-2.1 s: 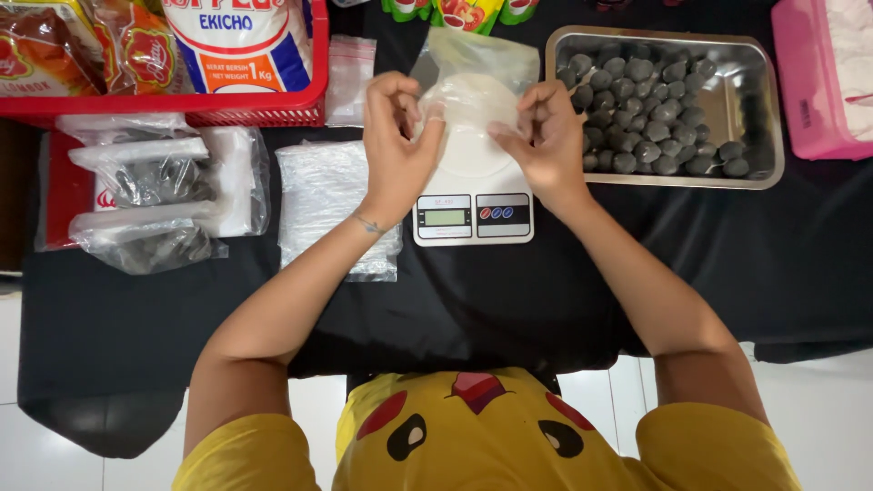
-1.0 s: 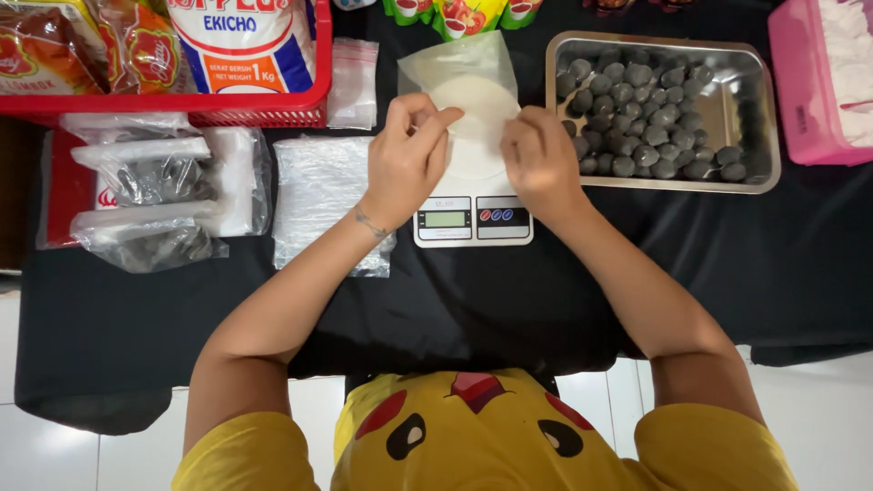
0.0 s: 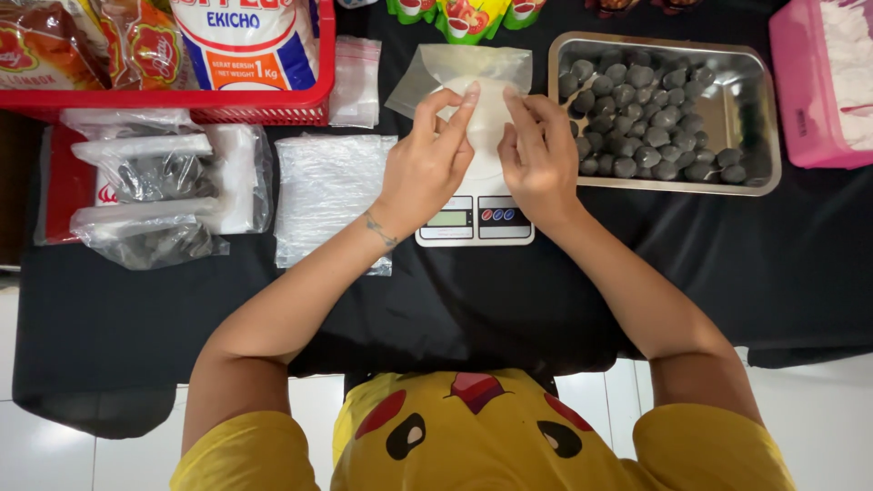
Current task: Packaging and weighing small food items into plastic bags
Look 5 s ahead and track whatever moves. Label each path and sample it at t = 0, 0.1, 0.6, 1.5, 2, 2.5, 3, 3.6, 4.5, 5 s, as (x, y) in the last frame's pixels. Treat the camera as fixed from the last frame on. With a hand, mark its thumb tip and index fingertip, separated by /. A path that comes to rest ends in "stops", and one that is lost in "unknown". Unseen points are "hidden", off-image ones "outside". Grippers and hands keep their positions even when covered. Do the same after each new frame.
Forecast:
clear plastic bag: (464, 90) (463, 90) (467, 87) (473, 85) (470, 96) (477, 119) (488, 124) (478, 104) (481, 112) (483, 105)
left hand: (456, 135)/(473, 90) (455, 138)/(476, 91) (462, 124)/(448, 116) (448, 107)/(445, 100) (469, 115)/(467, 117) (450, 106)/(452, 110) (472, 125)/(455, 145) (453, 130)/(442, 120) (443, 123)/(440, 130) (455, 115)/(444, 117)
right hand: (516, 122)/(510, 95) (514, 124)/(512, 96) (506, 120)/(508, 107) (526, 113)/(521, 100) (535, 103)/(531, 98) (536, 110)/(536, 128) (564, 95)/(562, 140) (524, 128)/(544, 118) (543, 117)/(534, 132) (546, 109)/(538, 112)

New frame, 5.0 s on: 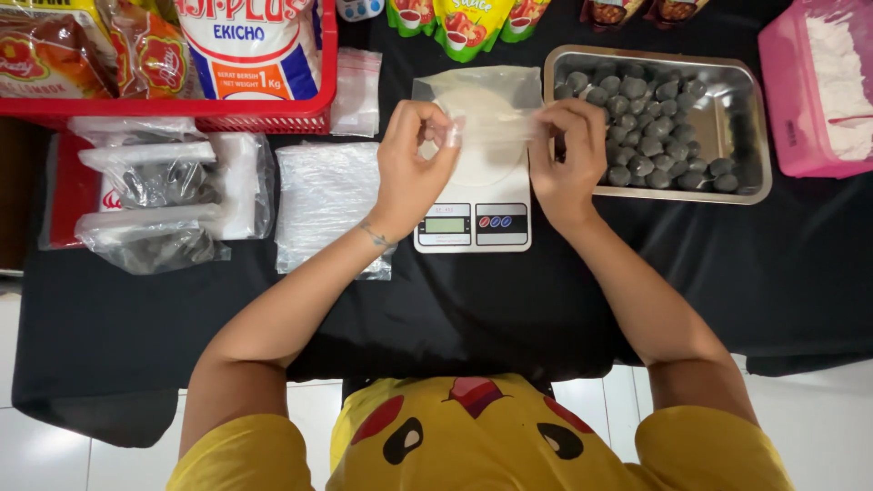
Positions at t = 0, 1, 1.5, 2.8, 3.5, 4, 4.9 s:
clear plastic bag: (483, 112) (493, 128) (490, 131) (474, 123) (475, 130) (473, 127) (480, 123)
left hand: (455, 122)/(445, 123) (456, 123)/(458, 124) (460, 123)/(457, 120) (437, 122)/(432, 124) (448, 136)/(445, 126) (439, 144)/(442, 120) (458, 154)/(449, 143)
right hand: (543, 116)/(536, 120) (530, 127)/(528, 117) (532, 119)/(533, 145) (529, 138)/(515, 137) (529, 137)/(515, 117) (520, 134)/(521, 110) (520, 130)/(530, 123)

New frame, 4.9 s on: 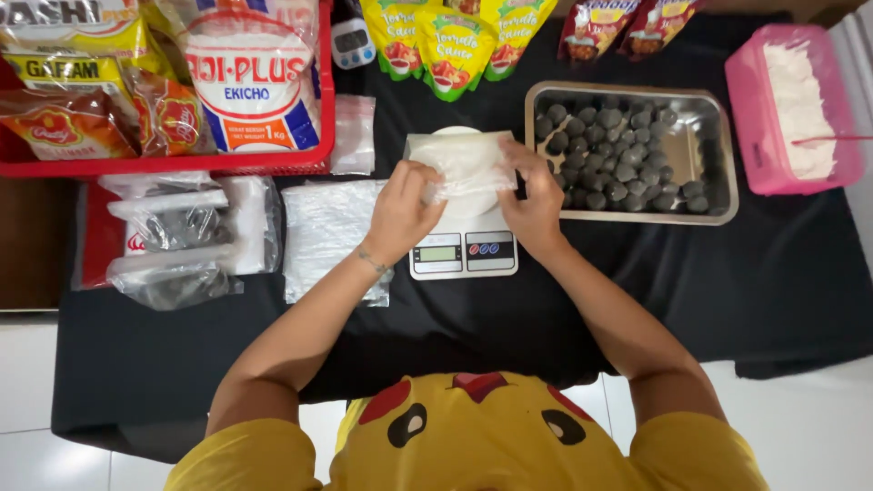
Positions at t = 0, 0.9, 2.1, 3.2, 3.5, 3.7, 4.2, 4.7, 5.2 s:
clear plastic bag: (464, 164) (472, 113) (472, 123) (469, 129) (457, 126) (456, 130) (474, 127) (470, 112) (488, 139)
left hand: (446, 190)/(437, 181) (443, 131)/(435, 112) (437, 138)/(431, 126) (432, 170)/(440, 148) (409, 156)/(421, 131) (407, 152)/(415, 131) (446, 160)/(444, 148) (440, 130)/(431, 121) (458, 152)/(464, 148)
right hand: (500, 169)/(508, 163) (508, 123)/(504, 121) (502, 143)/(512, 130) (531, 136)/(521, 123) (507, 154)/(499, 140) (506, 149)/(497, 143) (534, 139)/(523, 120) (521, 127)/(519, 113) (523, 127)/(528, 110)

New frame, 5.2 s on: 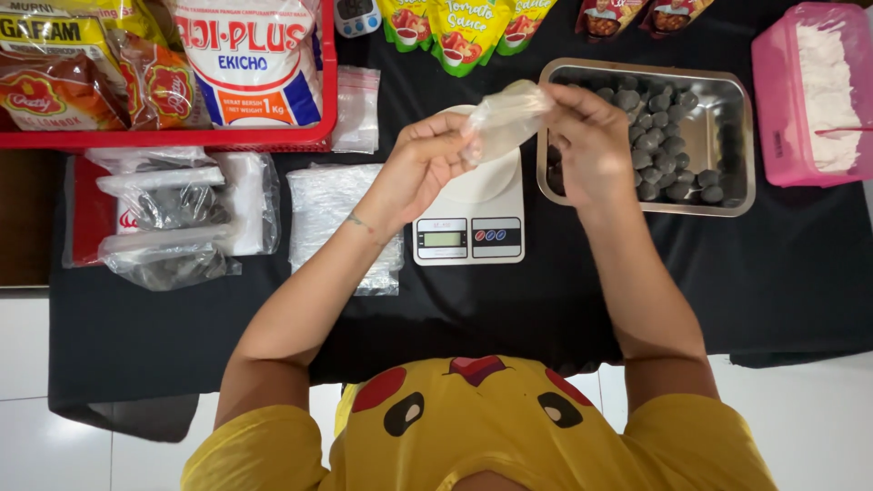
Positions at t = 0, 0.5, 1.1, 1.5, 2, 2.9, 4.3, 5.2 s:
clear plastic bag: (502, 121) (496, 132) (493, 91) (496, 83) (502, 79) (488, 88) (469, 144) (471, 176)
left hand: (471, 136)/(477, 131) (450, 111)/(457, 118) (441, 102)/(442, 93) (433, 117)/(446, 114) (446, 117)/(449, 118) (443, 119)/(441, 129) (452, 184)/(450, 169) (439, 187)/(436, 197)
right hand: (540, 109)/(546, 92) (545, 126)/(548, 109) (521, 121)/(536, 96) (546, 115)/(539, 107) (547, 125)/(543, 113) (533, 106)/(538, 117) (515, 156)/(513, 151) (520, 186)/(517, 202)

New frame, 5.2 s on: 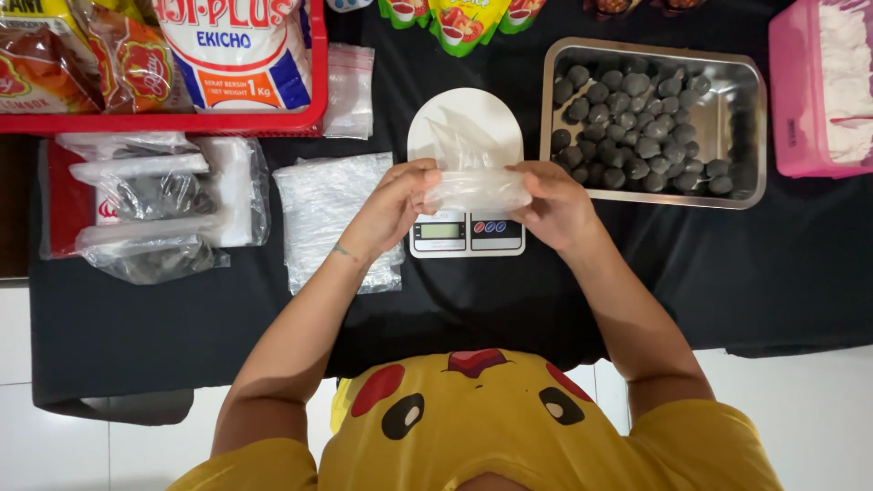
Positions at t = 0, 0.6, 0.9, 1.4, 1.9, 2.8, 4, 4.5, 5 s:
clear plastic bag: (471, 166) (466, 155) (475, 160) (485, 150) (470, 147) (479, 152) (465, 152) (494, 145) (514, 137)
left hand: (436, 178)/(433, 188) (446, 176)/(435, 172) (443, 186)/(448, 169) (447, 175)/(444, 183) (434, 169)/(433, 172) (457, 178)/(457, 162) (440, 158)/(423, 155) (449, 160)/(457, 142) (470, 164)/(484, 173)
right hand: (522, 177)/(518, 194) (491, 180)/(507, 155) (508, 172)/(510, 161) (525, 156)/(525, 181) (519, 171)/(512, 165) (518, 149)/(519, 137) (484, 170)/(504, 166) (537, 130)/(542, 150) (559, 146)/(554, 123)

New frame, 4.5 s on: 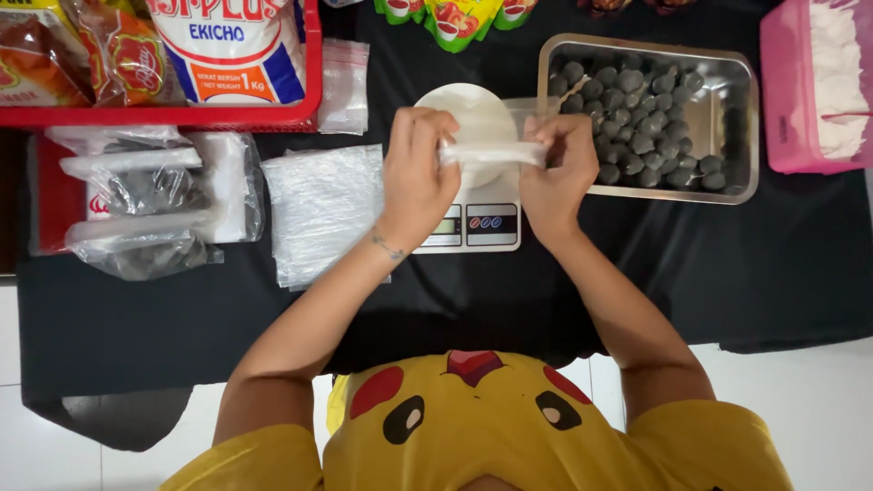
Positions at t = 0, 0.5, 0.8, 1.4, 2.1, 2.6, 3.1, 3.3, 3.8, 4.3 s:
clear plastic bag: (491, 139) (511, 131) (491, 123) (482, 125) (469, 126) stops
left hand: (446, 154)/(454, 137) (467, 158)/(481, 167) (452, 149)/(477, 145) (444, 139)/(474, 103) (448, 141)/(468, 107) (448, 132)/(460, 101) (441, 130)/(455, 101) stops
right hand: (534, 124)/(539, 144) (555, 140)/(550, 117) (525, 134)/(526, 116) (496, 125)/(497, 105) (491, 123)/(484, 116) (502, 124)/(495, 107) (709, 38)/(688, 59) (705, 70)/(718, 69) (691, 75)/(701, 83) (664, 65)/(677, 42)

